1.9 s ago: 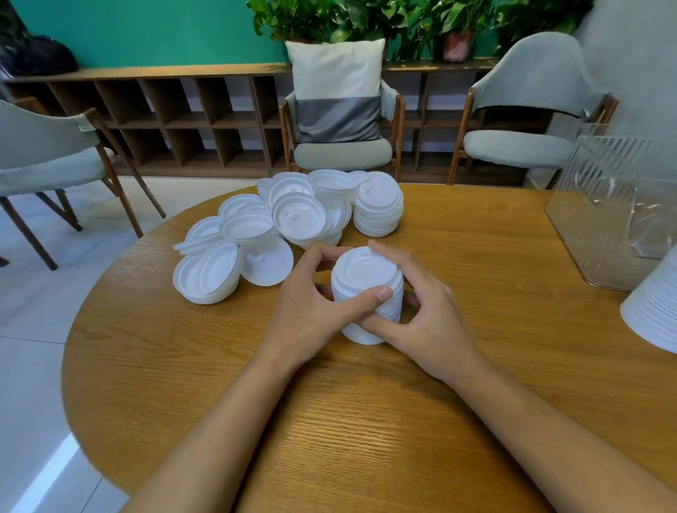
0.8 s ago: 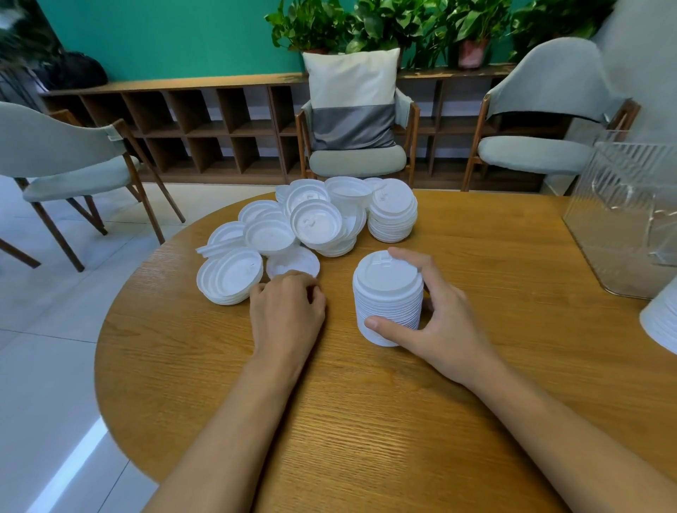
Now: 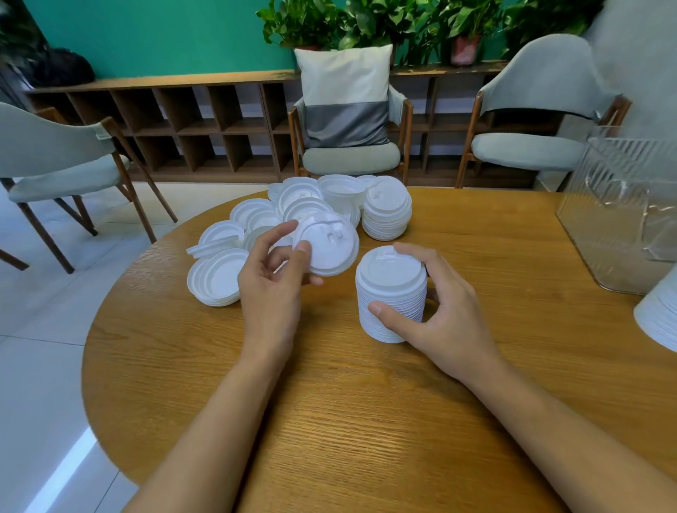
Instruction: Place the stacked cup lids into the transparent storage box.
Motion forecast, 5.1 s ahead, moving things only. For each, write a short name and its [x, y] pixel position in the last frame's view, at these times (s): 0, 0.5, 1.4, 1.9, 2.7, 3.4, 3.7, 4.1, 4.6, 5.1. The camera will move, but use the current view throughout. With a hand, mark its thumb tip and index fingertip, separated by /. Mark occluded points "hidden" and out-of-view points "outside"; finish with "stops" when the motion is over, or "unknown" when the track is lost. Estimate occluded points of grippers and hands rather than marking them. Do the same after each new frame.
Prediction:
tall stack of white cup lids: [391, 294] [388, 300] [378, 300] [378, 299] [387, 295] [393, 293] [395, 293] [389, 300] stops
white plastic cup lid: [326, 243] [377, 267] [377, 270] [376, 274] [388, 271] [393, 267] [398, 266] hidden hidden hidden
white plastic cup lid: [263, 239] [263, 239] [263, 239] [263, 239] [268, 247] [326, 242] [356, 247] [384, 267] [383, 272] [383, 276]
left hand: [305, 245]/[298, 226] [360, 266]/[358, 250] [381, 287]/[369, 246] [389, 295]/[370, 254] [328, 279]/[295, 264] [316, 258]/[303, 220] [339, 258]/[332, 222] [369, 272]/[367, 250] [390, 288]/[376, 251] [271, 263]/[237, 231]
right hand: [375, 309]/[395, 251] [371, 309]/[391, 239] [363, 314]/[385, 243] [365, 320]/[379, 255] [367, 322]/[388, 253] [376, 305]/[395, 252] [376, 302]/[402, 236] [372, 309]/[394, 239] [364, 322]/[389, 251] [366, 325]/[392, 251]

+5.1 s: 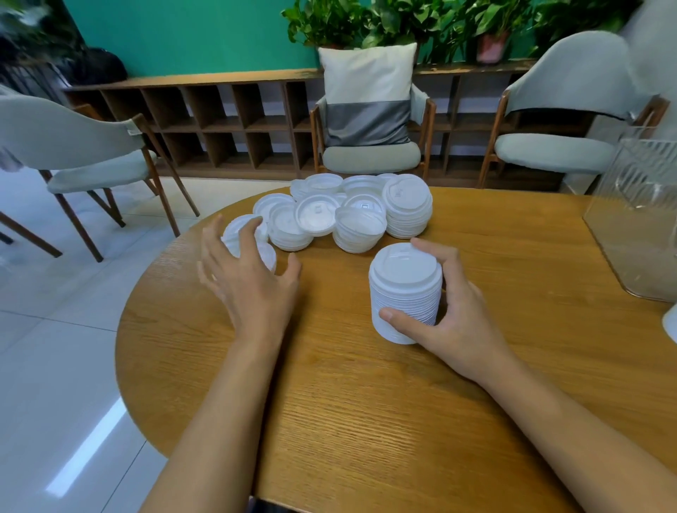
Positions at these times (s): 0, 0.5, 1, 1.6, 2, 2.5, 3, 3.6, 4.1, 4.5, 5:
tall stack of white cup lids: [405, 293] [406, 294] [412, 290] [415, 287] [413, 290] [411, 286] [411, 287] [416, 285] [416, 284] [416, 284] [409, 287]
white plastic cup lid: [260, 257] [283, 262] [344, 264] [363, 233] [405, 245] [412, 245] [413, 255] [429, 252] [429, 251] [432, 250] hidden
white plastic cup lid: hidden [283, 268] [344, 270] [343, 262] [343, 262] [343, 262] [343, 262] [352, 257] [358, 247] [358, 233] [417, 251]
white plastic cup lid: hidden [282, 271] [342, 275] hidden hidden hidden hidden hidden [363, 264] stops
white plastic cup lid: hidden [282, 274] [343, 279] hidden hidden hidden hidden hidden hidden hidden hidden
left hand: [292, 256]/[261, 224] [304, 266]/[281, 239] [363, 275]/[358, 263] [330, 232]/[329, 217] [369, 232]/[385, 226] [423, 262]/[411, 226] [423, 277]/[414, 235] [355, 286]/[365, 265] [358, 266]/[361, 238] [322, 225]/[333, 219] [388, 243]/[386, 245]
right hand: [384, 318]/[412, 247] [383, 320]/[412, 248] [387, 312]/[418, 247] [398, 295]/[423, 244] [395, 292]/[430, 221] [397, 293]/[418, 234] [387, 313]/[412, 242] [390, 310]/[419, 243] [390, 308]/[419, 243] [399, 292]/[419, 239] [391, 298]/[413, 238]

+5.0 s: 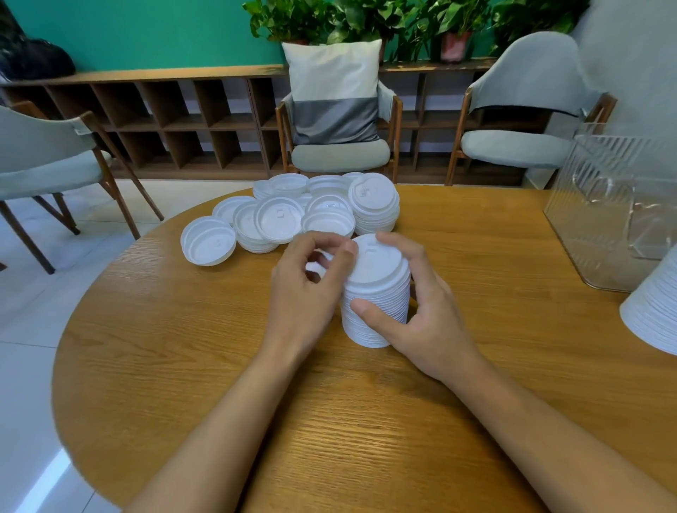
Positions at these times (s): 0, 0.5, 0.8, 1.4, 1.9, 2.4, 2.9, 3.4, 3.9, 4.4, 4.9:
white plastic cup lid: [372, 261] [370, 261] [371, 265] [393, 260] [394, 260] [395, 270] hidden hidden hidden hidden hidden
white plastic cup lid: [320, 275] [320, 275] [320, 275] [322, 270] [324, 239] [360, 249] [367, 263] [372, 266] [372, 269] [390, 260] [390, 260]
white plastic cup lid: hidden hidden hidden hidden [319, 280] [319, 280] [319, 280] [319, 280] [319, 280] [319, 273] [326, 244]
left hand: [351, 248]/[351, 248] [384, 273]/[362, 236] [385, 278]/[364, 244] [329, 291]/[338, 274] [311, 243]/[307, 226] [328, 241]/[332, 229] [377, 276]/[360, 236] [384, 279]/[357, 218] [385, 284]/[363, 227] [325, 290]/[335, 280] [322, 253]/[323, 233]
right hand: [356, 305]/[377, 241] [356, 305]/[381, 234] [354, 312]/[377, 246] [363, 305]/[393, 243] [368, 302]/[395, 241] [363, 299]/[398, 221] [356, 306]/[383, 232] [358, 304]/[382, 229] [352, 316]/[378, 247] [362, 305]/[393, 241] [360, 306]/[393, 242]

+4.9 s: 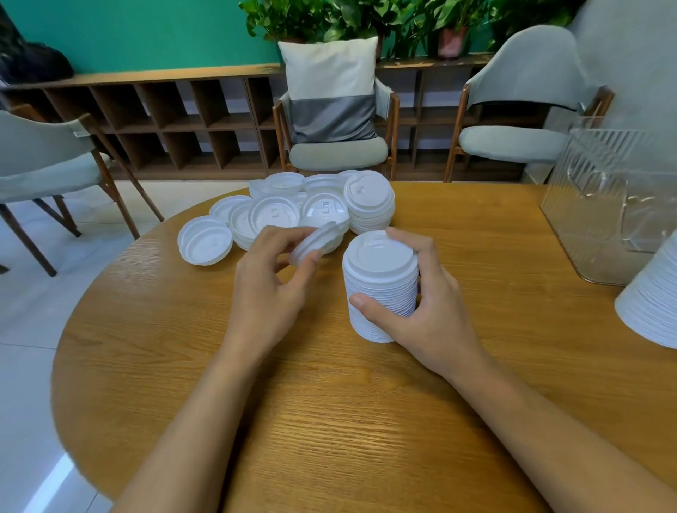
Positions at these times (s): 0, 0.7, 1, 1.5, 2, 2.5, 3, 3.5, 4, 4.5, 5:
tall stack of white cup lids: [381, 286] [364, 302] [364, 300] [365, 294] [365, 293] [366, 295] [387, 281] [386, 281] [383, 285] [368, 300] [366, 296]
white plastic cup lid: [316, 241] [343, 262] [346, 266] [359, 260] [357, 262] [360, 267] [384, 252] [385, 250] [379, 255] hidden hidden
white plastic cup lid: [319, 229] [319, 229] [319, 229] [319, 229] [319, 229] [319, 229] [318, 248] [320, 242] [331, 230] [349, 261] [359, 265]
left hand: [316, 251]/[316, 231] [318, 231]/[317, 241] [344, 245]/[343, 245] [375, 269]/[358, 232] [391, 272]/[371, 239] [382, 276]/[372, 238] [319, 280]/[330, 262] [321, 265]/[317, 247] [303, 230]/[302, 203] [357, 250]/[352, 240] [385, 281]/[359, 235]
right hand: [354, 303]/[386, 238] [347, 305]/[377, 223] [350, 305]/[369, 234] [347, 310]/[373, 229] [348, 313]/[373, 236] [342, 325]/[375, 245] [360, 301]/[396, 233] [358, 301]/[396, 233] [364, 294]/[396, 227] [350, 306]/[372, 233] [352, 308]/[374, 234]

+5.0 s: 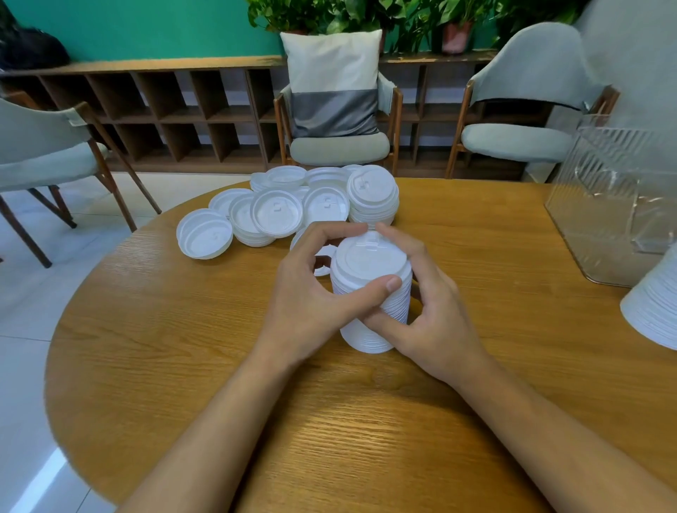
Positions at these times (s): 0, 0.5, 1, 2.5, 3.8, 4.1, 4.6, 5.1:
tall stack of white cup lids: [371, 293] [372, 292] [377, 289] [375, 299] [375, 294] [383, 285] [400, 275] [400, 274]
white plastic cup lid: [318, 256] [318, 256] [318, 256] [364, 250] [376, 261] [387, 250] [407, 239] [405, 238]
left hand: [392, 278]/[365, 231] [387, 278]/[361, 225] [327, 231]/[334, 228] [329, 234]/[351, 225] [387, 282]/[373, 217] [323, 229]/[333, 223] [340, 252]/[342, 235] [344, 256]/[342, 245]
right hand: [357, 305]/[381, 229] [353, 305]/[381, 229] [354, 312]/[382, 238] [358, 303]/[396, 212] [356, 307]/[385, 238] [359, 301]/[393, 231] [371, 288]/[411, 221] [372, 289]/[411, 222]

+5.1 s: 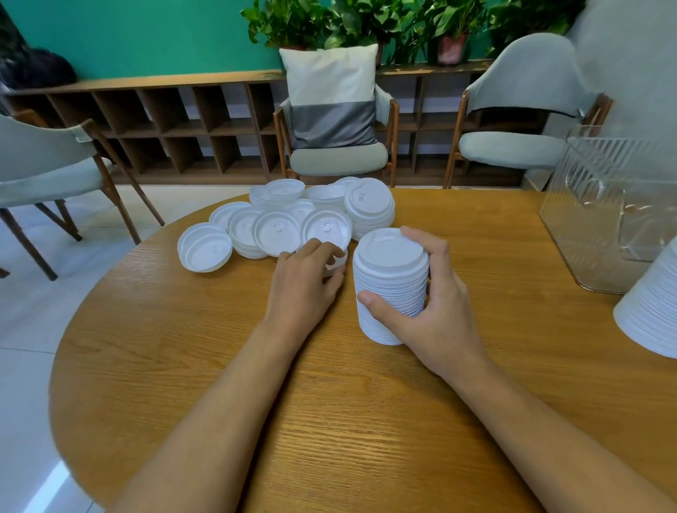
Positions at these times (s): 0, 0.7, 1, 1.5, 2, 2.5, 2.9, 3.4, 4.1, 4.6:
white plastic cup lid: [329, 257] [324, 260] [330, 237] [370, 245] [385, 250] [387, 255] [392, 251] [394, 251] hidden hidden
white plastic cup lid: hidden hidden [330, 274] [330, 274] [330, 274] [330, 274] [326, 270] [328, 242] [387, 240] [386, 247]
left hand: [340, 268]/[338, 257] [336, 285]/[333, 265] [322, 238]/[320, 229] [345, 239]/[350, 221] [383, 264]/[373, 228] [360, 250]/[368, 232] [333, 287]/[341, 273] [321, 245]/[323, 210] [366, 242]/[363, 226] [388, 260]/[372, 221]
right hand: [364, 301]/[402, 235] [364, 301]/[402, 235] [364, 301]/[403, 233] [370, 288]/[414, 215] [372, 289]/[402, 223] [364, 301]/[396, 236] [369, 298]/[404, 233] [373, 292]/[404, 232] [377, 283]/[418, 216] [367, 286]/[416, 210]

